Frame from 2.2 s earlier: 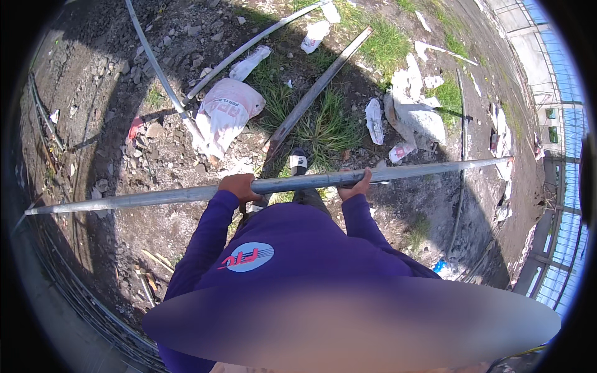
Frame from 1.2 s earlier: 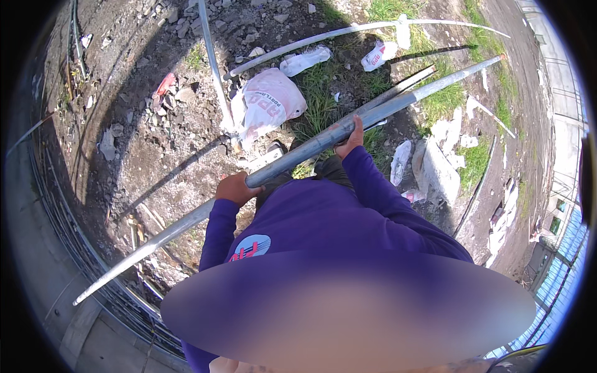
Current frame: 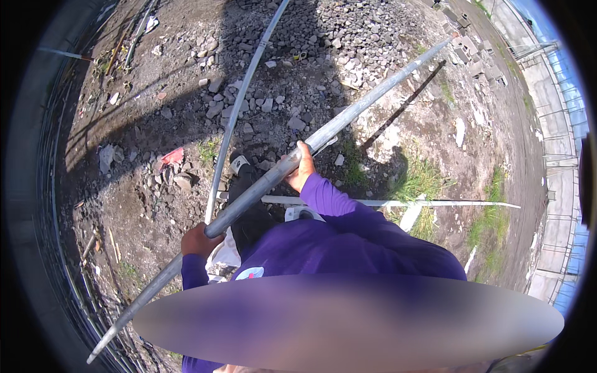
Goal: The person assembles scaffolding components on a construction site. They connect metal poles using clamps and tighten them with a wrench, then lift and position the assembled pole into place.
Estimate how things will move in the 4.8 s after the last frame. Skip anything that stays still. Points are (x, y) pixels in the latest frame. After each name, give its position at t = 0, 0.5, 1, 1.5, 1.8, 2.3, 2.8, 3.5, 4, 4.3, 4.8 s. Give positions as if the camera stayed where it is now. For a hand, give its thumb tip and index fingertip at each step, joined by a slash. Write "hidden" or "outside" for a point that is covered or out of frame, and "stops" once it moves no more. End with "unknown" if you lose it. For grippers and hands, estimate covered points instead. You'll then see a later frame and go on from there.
long galvanized pole with a rusty clamped end: (263, 186) (244, 124) (270, 61) (272, 53) (265, 75) (246, 85) (226, 134) (220, 77) (236, 87) (247, 103) (228, 90)
steel wrench: (326, 144) (276, 92) (273, 84) (271, 77) (269, 73) hidden hidden hidden (233, 129) (284, 47) (264, 23)
left hand: (226, 237)/(208, 234) (205, 197)/(197, 194) (212, 190)/(203, 191) (217, 181)/(208, 186) (209, 178)/(201, 182) (200, 172)/(196, 170) (205, 192)/(196, 191) (186, 124)/(184, 126) (205, 166)/(200, 162) (194, 222)/(187, 215) (191, 250)/(179, 242)
right hand: (303, 143)/(294, 151) (254, 92)/(257, 109) (247, 74)/(253, 95) (240, 75)/(249, 91) (263, 74)/(268, 82) (295, 26)/(287, 29) (283, 27)/(283, 32) (220, 77)/(213, 83) (230, 126)/(231, 134) (271, 51)/(269, 55) (254, 31)/(244, 35)

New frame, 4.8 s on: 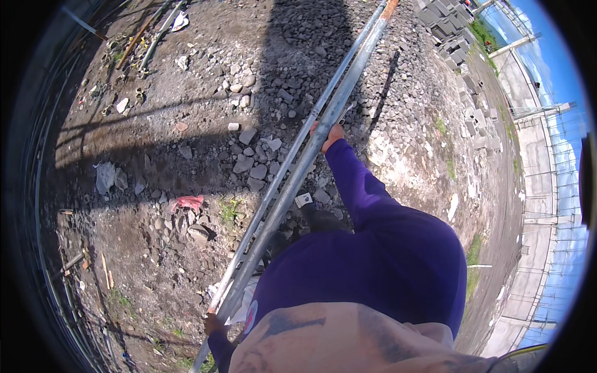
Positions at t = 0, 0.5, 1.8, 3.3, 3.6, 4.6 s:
long galvanized pole with a rusty clamped end: (291, 188) (289, 147) (323, 87) (357, 59) (359, 58) (365, 55)
steel wrench: (343, 115) (312, 120) (375, 120) (379, 61) (396, 37) (398, 33)
left hand: (228, 325)/(212, 316) (308, 116)/(282, 96) (306, 149)/(293, 146) (353, 94)/(343, 93) (355, 93)/(344, 92) (360, 89)/(349, 88)
right hand: (329, 119)/(317, 120) (295, 130)/(284, 133) (380, 126)/(376, 135) (382, 62)/(382, 72) (396, 39)/(394, 45) (396, 41)/(399, 41)

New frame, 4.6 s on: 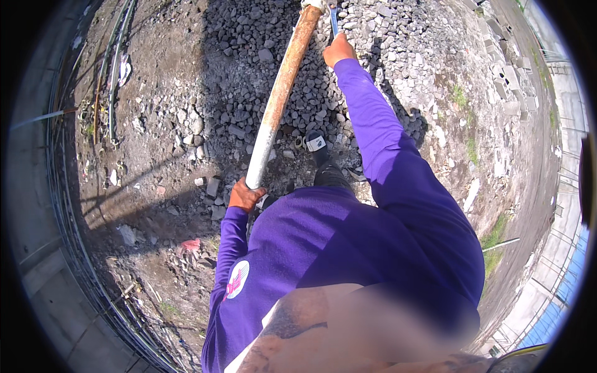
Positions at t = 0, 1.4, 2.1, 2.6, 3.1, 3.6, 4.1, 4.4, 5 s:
steel wrench: (335, 28) (356, 20) (340, 24) (338, 21) (332, 15) (346, 19) (370, 11) outside (336, 27)
left hand: (262, 190)/(254, 183) (262, 196)/(254, 189) (268, 192)/(259, 185) (267, 190)/(257, 180) (260, 193)/(253, 186) (263, 198)/(252, 190) (262, 211)/(252, 200) (261, 214)/(250, 202) (260, 201)/(251, 192)
right hand: (331, 49)/(340, 42) (355, 31)/(355, 31) (338, 51)/(350, 29) (333, 46)/(347, 23) (328, 48)/(343, 21) (347, 51)/(355, 25) (382, 21)/(383, 14) outside (328, 56)/(342, 43)

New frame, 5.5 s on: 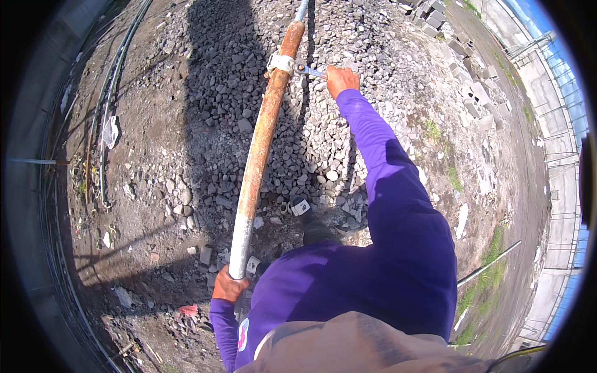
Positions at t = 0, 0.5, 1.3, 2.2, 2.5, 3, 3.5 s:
long galvanized pole with a rusty clamped end: (256, 165) (251, 169) (258, 176) (263, 179) stops
steel wrench: (318, 74) (311, 93) (318, 61) (321, 60) (311, 78) (319, 68) (311, 106)
right hand: (328, 76)/(331, 75) (319, 115)/(320, 101) (329, 49)/(331, 47) (332, 48)/(333, 43) (317, 79)/(319, 76) (306, 83)/(315, 81) (310, 97)/(302, 104)

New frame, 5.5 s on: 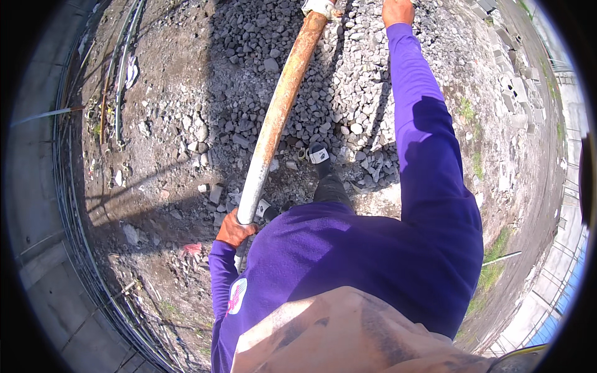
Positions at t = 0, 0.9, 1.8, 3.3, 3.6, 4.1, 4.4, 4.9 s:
steel wrench: hidden (347, 5) (344, 5) (334, 57) (343, 43) (349, 12) (375, 11) (362, 25)
left hand: (254, 226)/(247, 215) (257, 220)/(249, 212) (257, 222)/(249, 214) (265, 212)/(255, 204) (257, 217)/(250, 207) (251, 230)/(244, 218) (252, 227)/(245, 217) (257, 218)/(249, 207)
right hand: outside (336, 14)/(344, 12) (335, 12)/(340, 12) (341, 41)/(334, 48) (344, 41)/(341, 50) (355, 13)/(352, 6) (367, 5)/outside (345, 40)/(354, 40)

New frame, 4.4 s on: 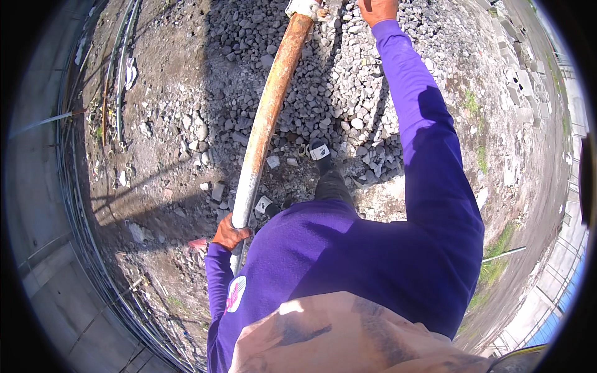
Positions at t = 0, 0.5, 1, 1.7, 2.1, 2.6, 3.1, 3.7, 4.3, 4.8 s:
long galvanized pole with a rusty clamped end: (264, 121) (271, 120) (274, 120) (273, 123) (271, 122) (272, 123) (270, 125) (276, 122) stops
steel wrench: (368, 5) (353, 21) (339, 6) (336, 8) (341, 11) (343, 12) (335, 14) (334, 41) (322, 60) (322, 60)
left hand: (248, 229)/(242, 219) (253, 220)/(246, 209) (256, 221)/(249, 210) (256, 224)/(249, 216) (256, 225)/(248, 215) (256, 224)/(249, 215) (255, 222)/(248, 215) (257, 216)/(251, 210) stops
right hand: outside (335, 37)/(345, 37) (326, 19)/(340, 20) (328, 21)/(333, 15) (326, 16)/(332, 6) (326, 25)/(334, 6) (326, 16)/(324, 9) (337, 45)/(331, 51) (326, 42)/(320, 47) (327, 41)/(321, 49)

